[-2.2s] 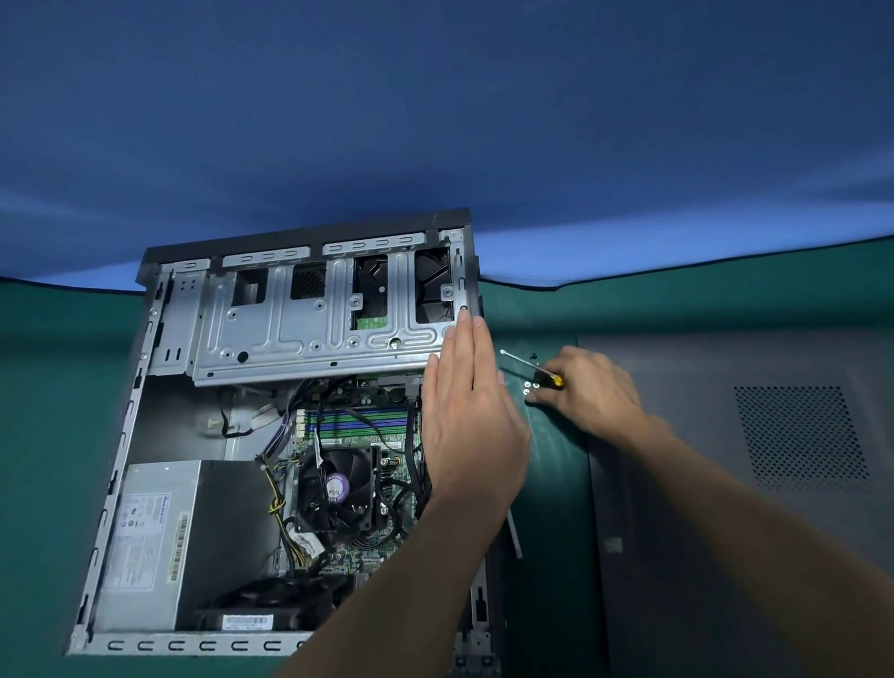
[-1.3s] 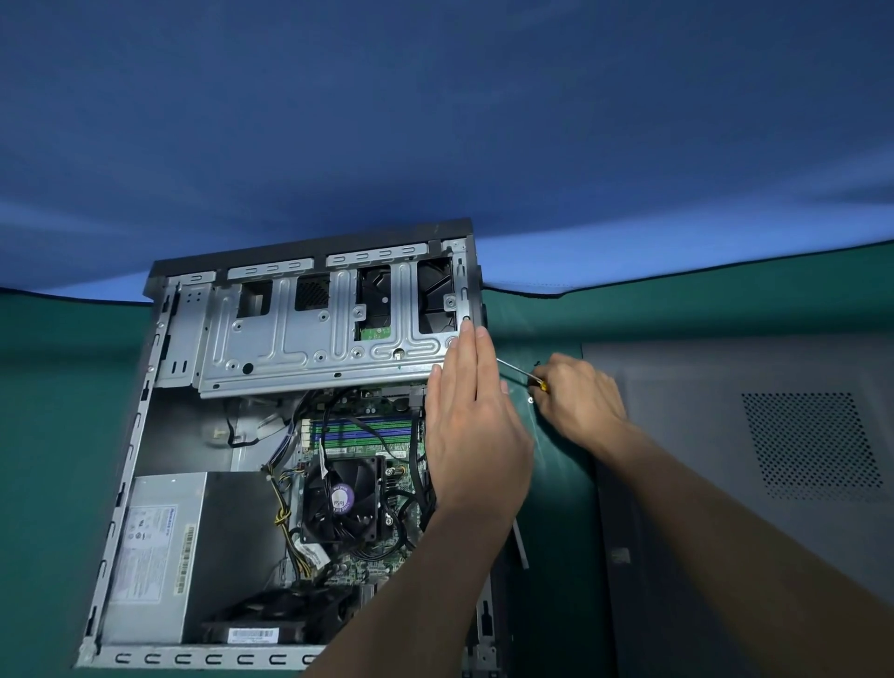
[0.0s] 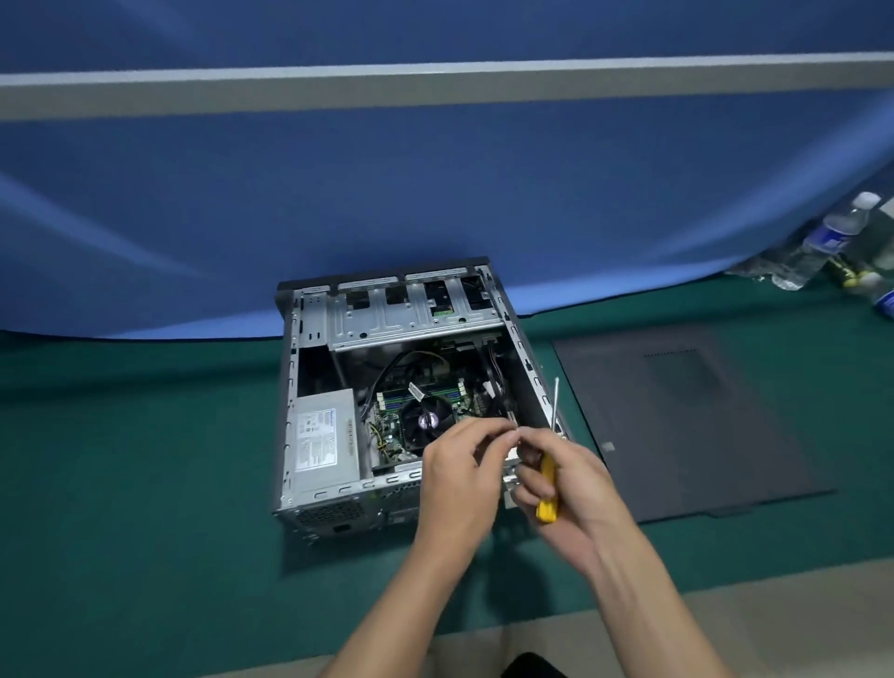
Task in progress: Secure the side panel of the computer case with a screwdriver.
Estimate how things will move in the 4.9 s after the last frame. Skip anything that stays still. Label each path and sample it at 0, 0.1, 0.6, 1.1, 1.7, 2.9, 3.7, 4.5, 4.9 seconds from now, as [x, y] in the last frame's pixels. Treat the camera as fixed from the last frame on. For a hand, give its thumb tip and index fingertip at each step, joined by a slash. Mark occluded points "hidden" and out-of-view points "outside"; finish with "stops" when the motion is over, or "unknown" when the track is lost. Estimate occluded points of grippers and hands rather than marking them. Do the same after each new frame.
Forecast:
yellow-handled screwdriver: [549, 459] [547, 466] [403, 618] [322, 609] [337, 558] [318, 612] [328, 602] [315, 604] [319, 595]
small silver screw: [517, 431] [498, 453] [376, 598] [320, 587] hidden [330, 528] stops
left hand: [509, 433]/[518, 431] [489, 458]/[496, 457] [358, 624]/[372, 613] [295, 610]/[303, 604] [319, 552]/[321, 545] [319, 550]/[324, 541] [318, 552]/[324, 541] [323, 545]/[326, 546] [325, 544]/[321, 546]
right hand: [513, 436]/[518, 441] [497, 461]/[502, 459] [370, 616]/[361, 612] [307, 605]/[308, 595] [326, 545]/[325, 541] [304, 614]/[305, 612] [319, 596]/[307, 601] [316, 595]/[297, 599] [321, 594]/[304, 602]

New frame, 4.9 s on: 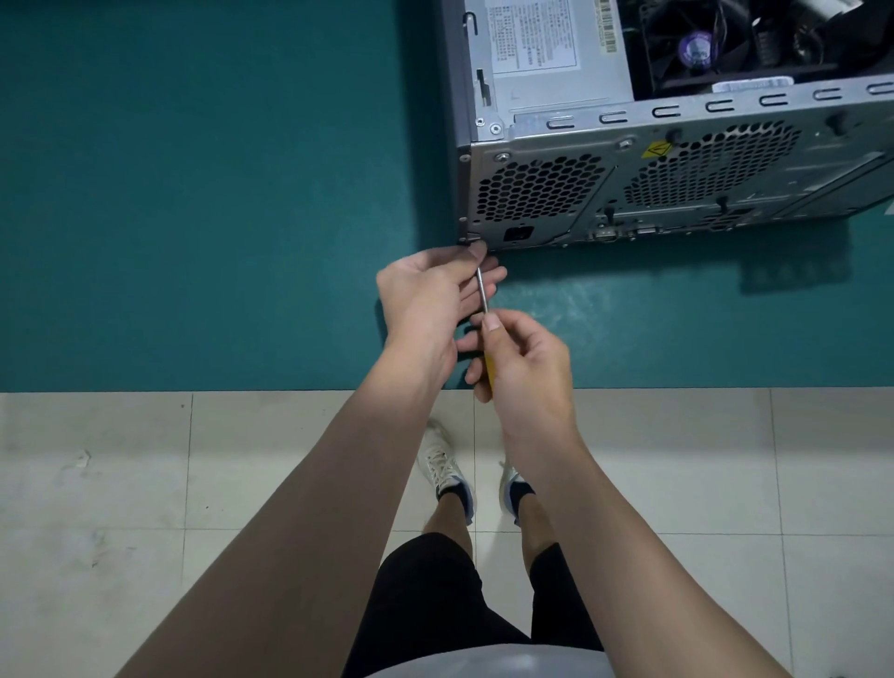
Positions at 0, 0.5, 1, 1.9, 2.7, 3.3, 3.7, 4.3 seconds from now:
yellow-handled screwdriver: [487, 319] [485, 324] [481, 324] [487, 323] [481, 323] [482, 305] [478, 317] [477, 290]
right hand: [487, 319]/[468, 324] [488, 309]/[470, 319] [478, 315]/[468, 333] [466, 319]/[470, 353] [486, 309]/[460, 342] [484, 311]/[463, 345] [473, 319]/[458, 339] [477, 294]/[457, 326]

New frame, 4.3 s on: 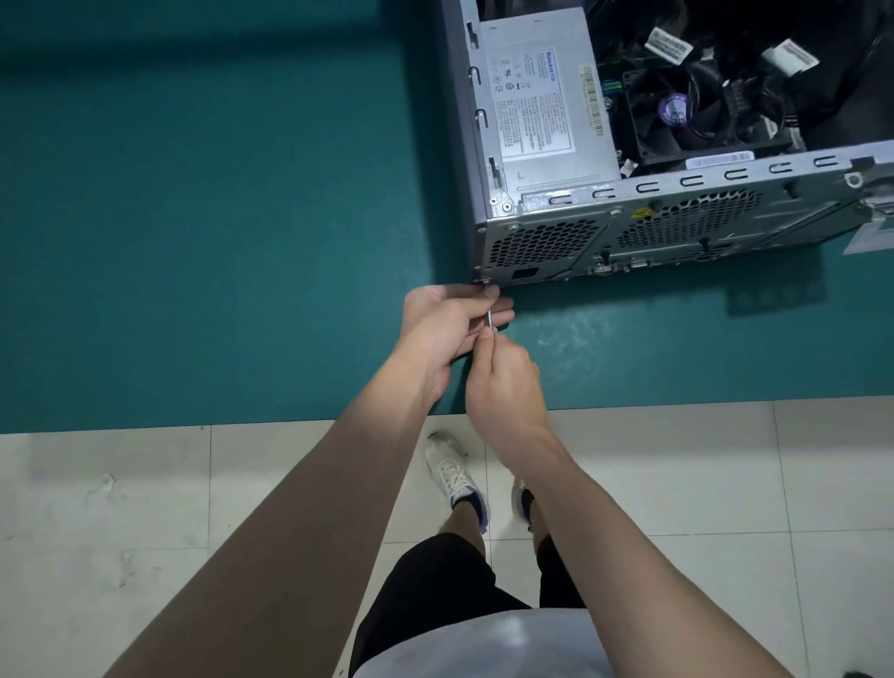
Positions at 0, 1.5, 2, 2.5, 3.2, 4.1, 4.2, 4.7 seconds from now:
yellow-handled screwdriver: [490, 326] [569, 1] outside outside [853, 42] outside outside outside
left hand: [499, 296]/[496, 295] [486, 26]/[459, 99] [795, 28]/outside outside outside outside outside outside
right hand: [490, 329]/[474, 358] [541, 3]/[542, 58] outside outside [847, 39]/[837, 51] outside outside outside

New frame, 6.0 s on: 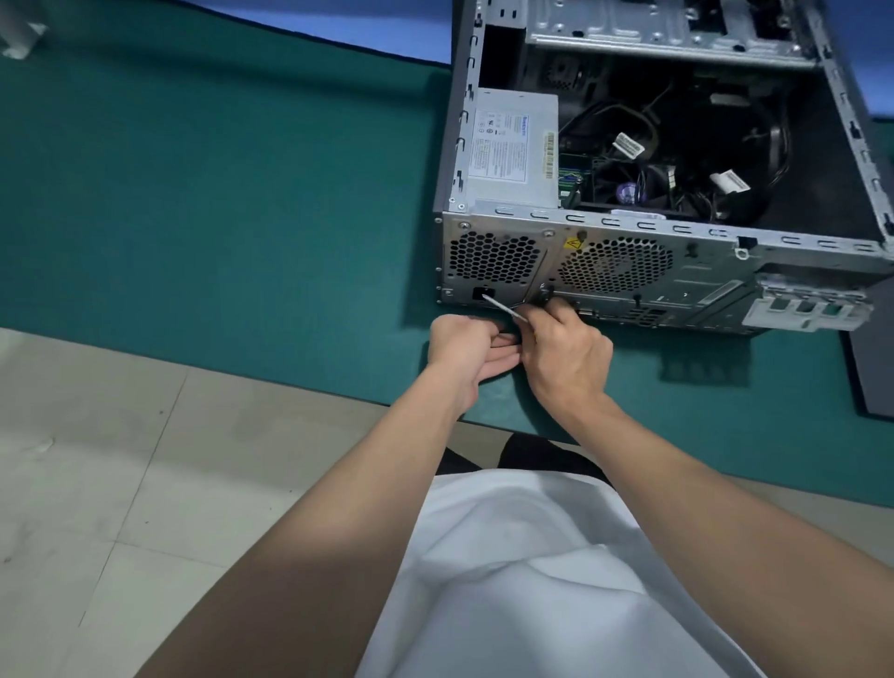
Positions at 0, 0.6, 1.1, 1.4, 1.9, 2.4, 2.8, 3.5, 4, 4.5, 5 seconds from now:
yellow-handled screwdriver: [521, 319] [525, 320] [542, 375] [533, 370] [532, 368] [526, 362] [521, 367] [527, 366] [526, 367] [517, 370] [512, 369]
left hand: [493, 334]/[506, 330] [501, 328]/[514, 322] [510, 324]/[512, 319] [513, 321]/[508, 319] [512, 323]/[512, 320] [511, 322]/[510, 318] [515, 334]/[520, 331] [525, 333]/[525, 336] stops
right hand: [525, 327]/[522, 320] [539, 331]/[538, 327] [527, 367]/[517, 376] [527, 361]/[523, 371] [526, 361]/[523, 369] [524, 359]/[518, 370] [524, 368]/[512, 362] [515, 365]/[506, 386] [519, 367]/[518, 388] [508, 372]/[501, 401] [507, 377]/[492, 394]

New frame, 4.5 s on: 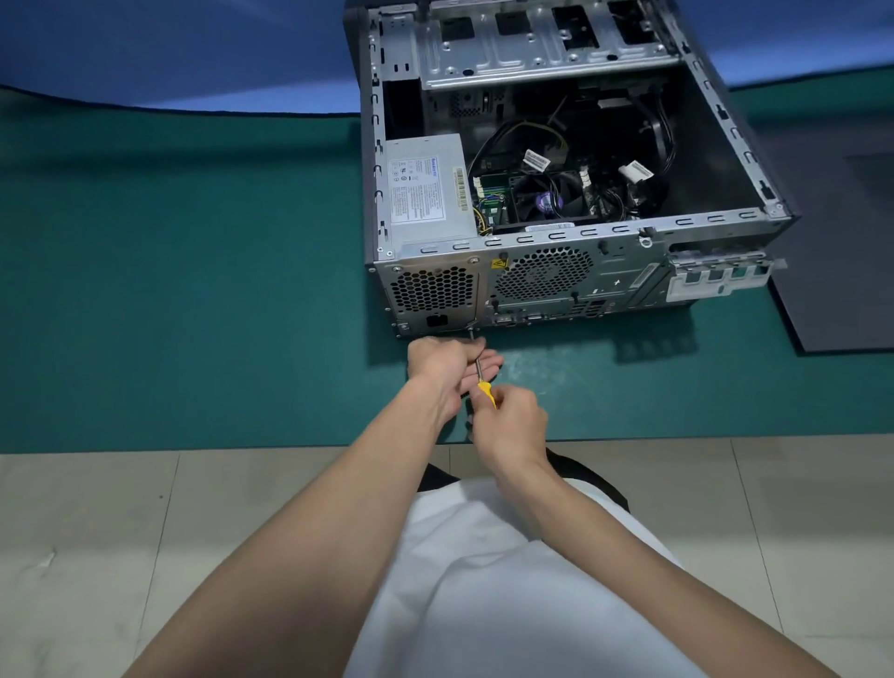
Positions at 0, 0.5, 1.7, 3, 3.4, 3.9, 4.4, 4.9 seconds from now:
yellow-handled screwdriver: [483, 384] [478, 384] [478, 384] [488, 384] [487, 384] [476, 386] [471, 388] [550, 371]
left hand: [488, 349]/[486, 352] [489, 348]/[484, 351] [484, 343]/[481, 346] [476, 349]/[477, 344] [482, 349]/[479, 345] [483, 344]/[475, 343] [481, 344]/[474, 345] [507, 301]/[492, 313]
right hand: [476, 388]/[474, 416] [476, 393]/[465, 412] [474, 393]/[467, 424] [481, 398]/[488, 414] [477, 398]/[471, 402] [464, 404]/[482, 428] [463, 410]/[457, 415] [555, 398]/[553, 392]

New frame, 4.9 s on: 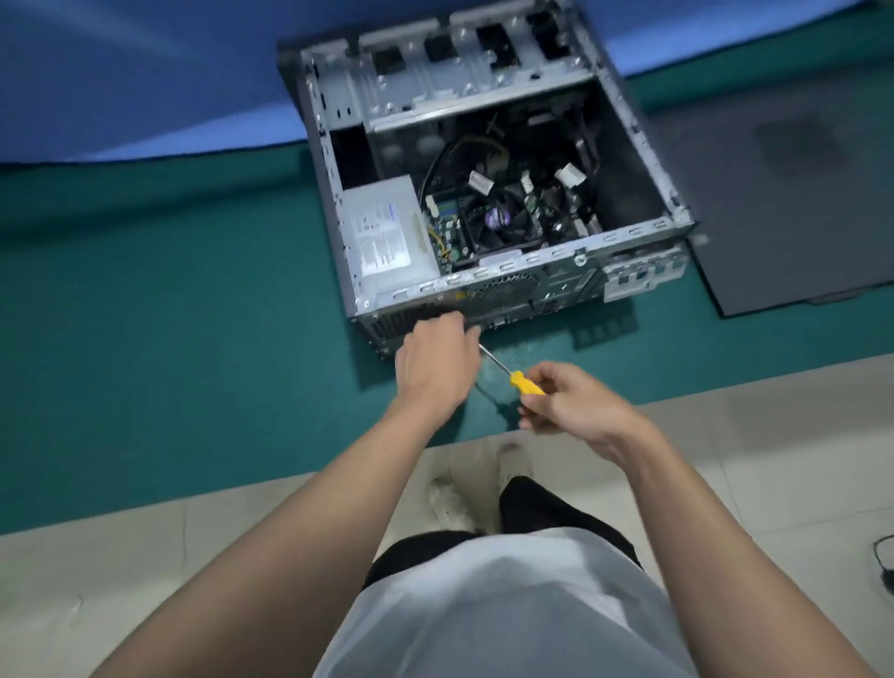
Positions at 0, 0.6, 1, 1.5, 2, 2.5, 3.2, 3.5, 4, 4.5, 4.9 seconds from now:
yellow-handled screwdriver: [515, 377] [696, 159] [693, 148] [673, 137] [631, 149] [635, 146] [661, 50] outside outside [505, 9] [500, 14]
small silver screw: hidden hidden [614, 156] [614, 156] [614, 156] [614, 156] [624, 61] outside [521, 12] [486, 51] [485, 53]
left hand: [471, 323]/[460, 332] [562, 196]/[530, 226] [618, 112]/[592, 113] [627, 85]/[575, 53] [626, 88]/[575, 47] [627, 89]/[580, 43] [615, 62]/[570, 35] [532, 101]/[516, 145] [552, 80]/[542, 103] [545, 100]/[539, 110] [545, 100]/[534, 108]
right hand: [523, 399]/[520, 396] [676, 164]/[671, 159] [645, 168]/[646, 155] [665, 143]/[652, 148] [635, 146]/[621, 152] [623, 155]/[620, 149] [622, 64]/[632, 60] outside [519, 18]/[525, 3] [486, 55]/[487, 44] [483, 59]/[484, 49]

